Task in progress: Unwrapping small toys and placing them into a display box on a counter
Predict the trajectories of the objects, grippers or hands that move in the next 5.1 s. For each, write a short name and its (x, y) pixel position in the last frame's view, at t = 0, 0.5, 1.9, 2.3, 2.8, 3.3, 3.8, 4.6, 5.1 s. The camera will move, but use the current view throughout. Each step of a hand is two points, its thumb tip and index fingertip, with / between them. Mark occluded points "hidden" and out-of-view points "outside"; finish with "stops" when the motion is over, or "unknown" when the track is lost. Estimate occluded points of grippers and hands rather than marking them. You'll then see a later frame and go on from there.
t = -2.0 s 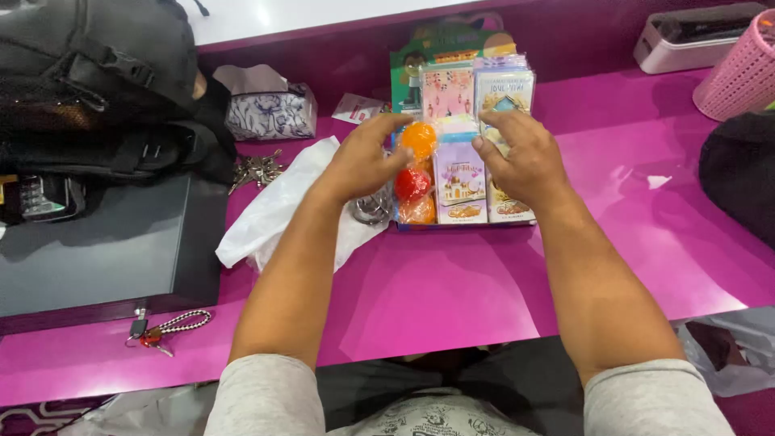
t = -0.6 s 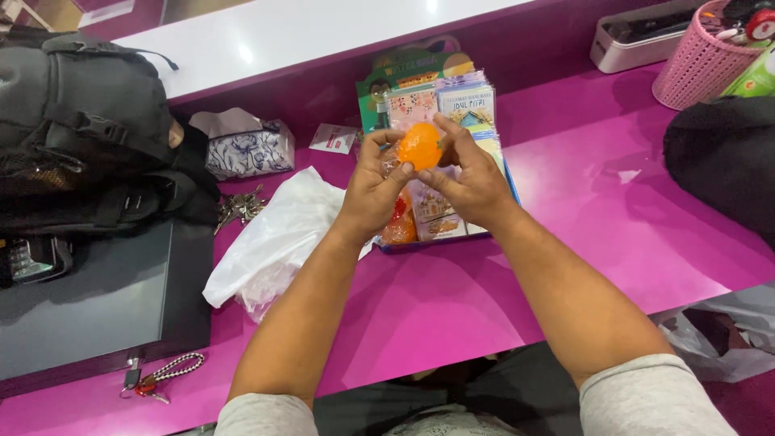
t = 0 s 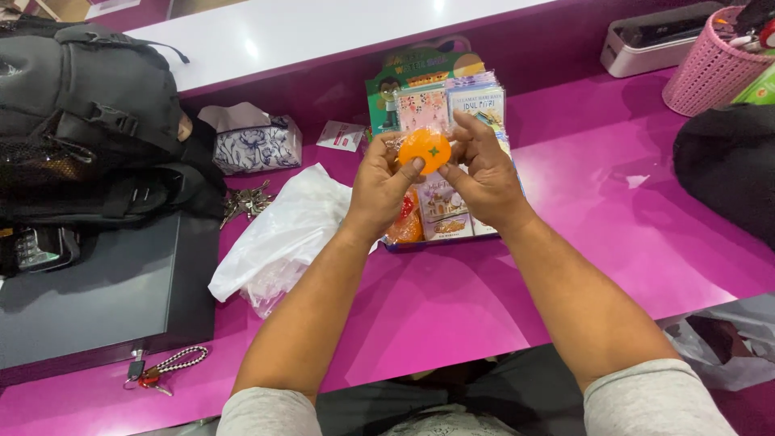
orange squishy toy in clear wrapper: (425, 150) (432, 156) (439, 159) (437, 161) (433, 166) (440, 167) (425, 155) (438, 158) (444, 156)
left hand: (423, 161)/(409, 136) (434, 169)/(415, 146) (436, 173)/(427, 149) (434, 173)/(428, 151) (427, 174)/(423, 161) (435, 178)/(431, 158) (412, 158)/(404, 133) (440, 167)/(433, 143) (433, 166)/(431, 164)
right hand: (441, 169)/(460, 115) (449, 155)/(451, 149) (441, 170)/(445, 155) (442, 174)/(447, 165) (436, 173)/(436, 164) (446, 176)/(449, 170) (444, 175)/(446, 129) (445, 169)/(437, 155) (431, 166)/(437, 156)

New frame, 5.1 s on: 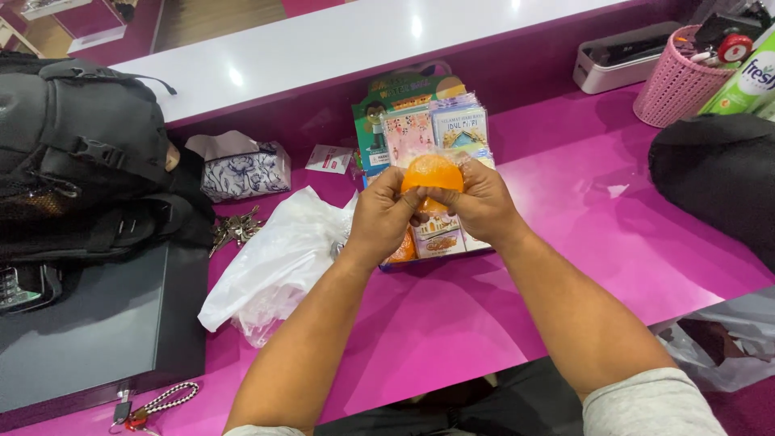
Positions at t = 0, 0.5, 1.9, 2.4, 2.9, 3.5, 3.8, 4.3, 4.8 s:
left hand: (422, 186)/(419, 185) (418, 187)/(415, 187) (422, 191)/(419, 184) (426, 191)/(420, 190) (424, 191)/(419, 191) (433, 186)/(424, 162) (429, 191)/(428, 186) (431, 189)/(430, 187) (433, 186)/(427, 179)
right hand: (420, 186)/(425, 177) (422, 187)/(427, 183) (432, 193)/(434, 186) (421, 185)/(422, 184) (431, 194)/(440, 197) (432, 186)/(436, 152) (433, 185)/(434, 172) stops

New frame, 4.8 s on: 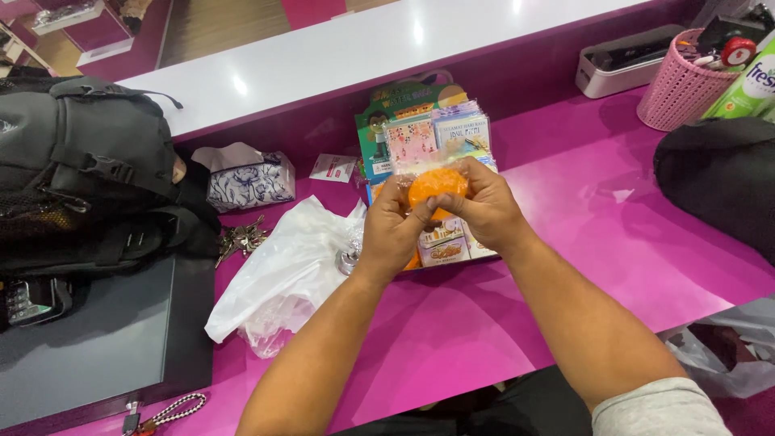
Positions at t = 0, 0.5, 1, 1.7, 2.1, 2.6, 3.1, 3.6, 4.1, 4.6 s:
orange squishy toy in clear wrapper: (437, 190) (424, 190) (376, 187) (384, 202) (386, 200) (393, 205) stops
red strawberry squishy toy in clear wrapper: hidden hidden (391, 231) (385, 240) (405, 230) (435, 186) (421, 182) (426, 183) stops
left hand: (437, 194)/(431, 188) (421, 191)/(412, 184) (384, 179)/(372, 179) (386, 191)/(359, 185) (376, 176)/(360, 178) (413, 184)/(398, 166) (422, 196)/(408, 166) (427, 201)/(416, 181) stops
right hand: (438, 194)/(442, 180) (428, 207)/(432, 173) (436, 190)/(432, 184) (384, 285)/(379, 229) (407, 219)/(405, 219) (462, 162)/(446, 175) (427, 203)/(427, 175) (432, 194)/(428, 187) (436, 195)/(436, 193) (435, 192)/(437, 194)

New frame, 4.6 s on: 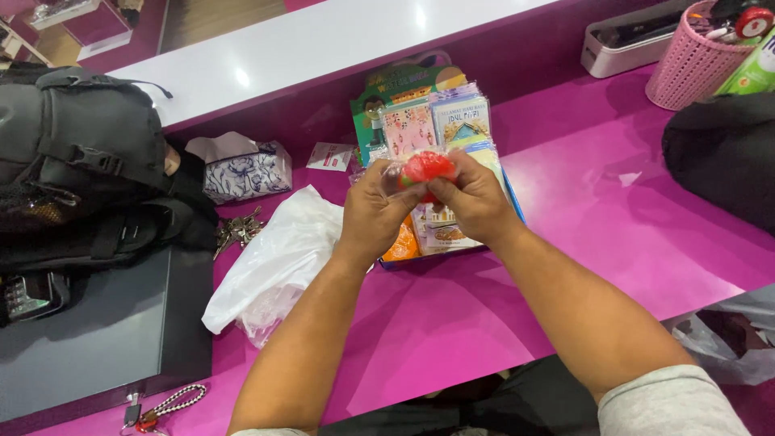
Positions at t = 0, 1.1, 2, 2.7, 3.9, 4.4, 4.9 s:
left hand: (427, 188)/(414, 172) (430, 189)/(403, 149) (429, 187)/(420, 187) (423, 185)/(419, 175) (425, 193)/(400, 143) (421, 191)/(402, 139) (425, 191)/(429, 165)
right hand: (432, 181)/(434, 182) (437, 177)/(436, 142) (428, 186)/(431, 166) (436, 184)/(432, 165) (432, 180)/(434, 174) (431, 185)/(434, 177) (432, 187)/(441, 182)

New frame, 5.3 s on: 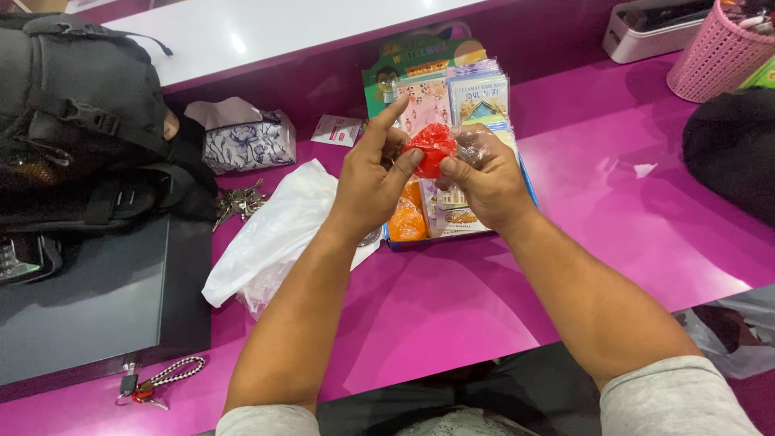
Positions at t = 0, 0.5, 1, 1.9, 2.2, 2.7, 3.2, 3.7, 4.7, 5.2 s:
orange squishy toy in clear wrapper: (388, 168) (383, 170) (383, 169) (473, 158) (479, 159) (487, 145) (516, 159) (499, 159) (487, 156) (477, 162)
red strawberry squishy toy in clear wrapper: (430, 149) (399, 197) (400, 200) hidden hidden hidden (409, 202) stops
left hand: (417, 149)/(403, 98) (375, 176)/(367, 163) (396, 178)/(381, 151) (437, 168)/(412, 137) (442, 169)/(427, 149) (444, 171)/(437, 159) (417, 185)/(400, 169) (439, 209)/(416, 183) stops
right hand: (444, 160)/(441, 152) (413, 205)/(409, 197) (396, 231)/(405, 213) (460, 138)/(471, 125) (470, 128)/(485, 136) (464, 133)/(484, 126) (459, 139)/(484, 128) (450, 153)/(465, 125) (442, 148)/(456, 126) (449, 149)/(452, 131)

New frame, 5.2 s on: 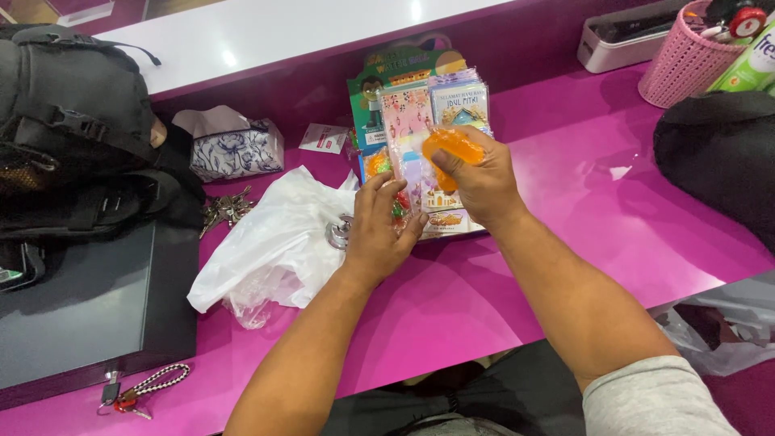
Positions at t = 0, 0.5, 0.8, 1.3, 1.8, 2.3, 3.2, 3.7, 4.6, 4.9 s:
orange squishy toy in clear wrapper: (451, 155) (450, 159) (456, 156) (413, 149) (368, 174) (382, 172) stops
red strawberry squishy toy in clear wrapper: (401, 207) (401, 207) (401, 207) (401, 207) (401, 207) (384, 208) (384, 210) (382, 209) (376, 209) hidden
left hand: (424, 214)/(403, 183) (428, 217)/(406, 186) (420, 212)/(401, 179) (343, 187)/(345, 154) (355, 186)/(348, 156) (366, 182)/(368, 157) (355, 183)/(344, 163) (361, 190)/(358, 165) (363, 187)/(370, 168) (377, 190)/(372, 167)
right hand: (432, 151)/(435, 135) (433, 148)/(431, 142) (441, 142)/(441, 138) (410, 165)/(423, 121) (394, 189)/(394, 171) (394, 211)/(391, 198) (387, 222)/(388, 197) (390, 222)/(388, 213) (376, 243)/(388, 235) (368, 259)/(389, 235)

